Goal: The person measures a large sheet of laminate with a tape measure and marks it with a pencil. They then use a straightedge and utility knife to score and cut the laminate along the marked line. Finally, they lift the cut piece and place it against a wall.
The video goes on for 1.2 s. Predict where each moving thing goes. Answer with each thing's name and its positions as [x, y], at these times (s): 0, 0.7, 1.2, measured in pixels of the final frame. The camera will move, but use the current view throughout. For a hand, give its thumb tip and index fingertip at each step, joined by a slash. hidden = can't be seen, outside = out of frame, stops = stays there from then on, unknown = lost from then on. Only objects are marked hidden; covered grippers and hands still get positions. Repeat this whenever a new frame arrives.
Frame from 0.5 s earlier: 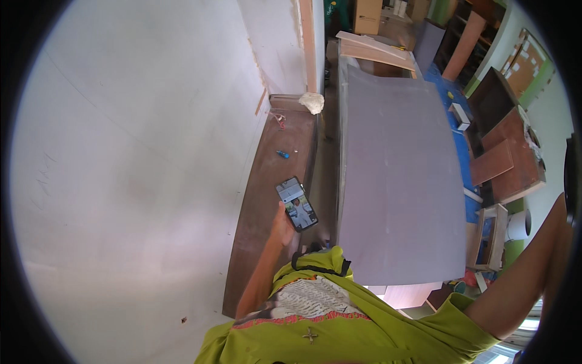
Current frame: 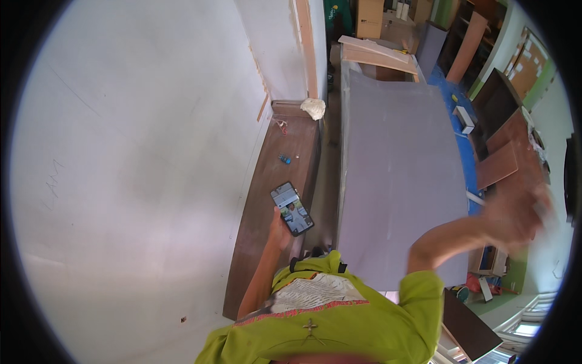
black smartphone: [292, 208] [285, 215] [278, 216]
left hand: [275, 206]/[289, 201] [270, 213]/[284, 208] [260, 216]/[274, 209]

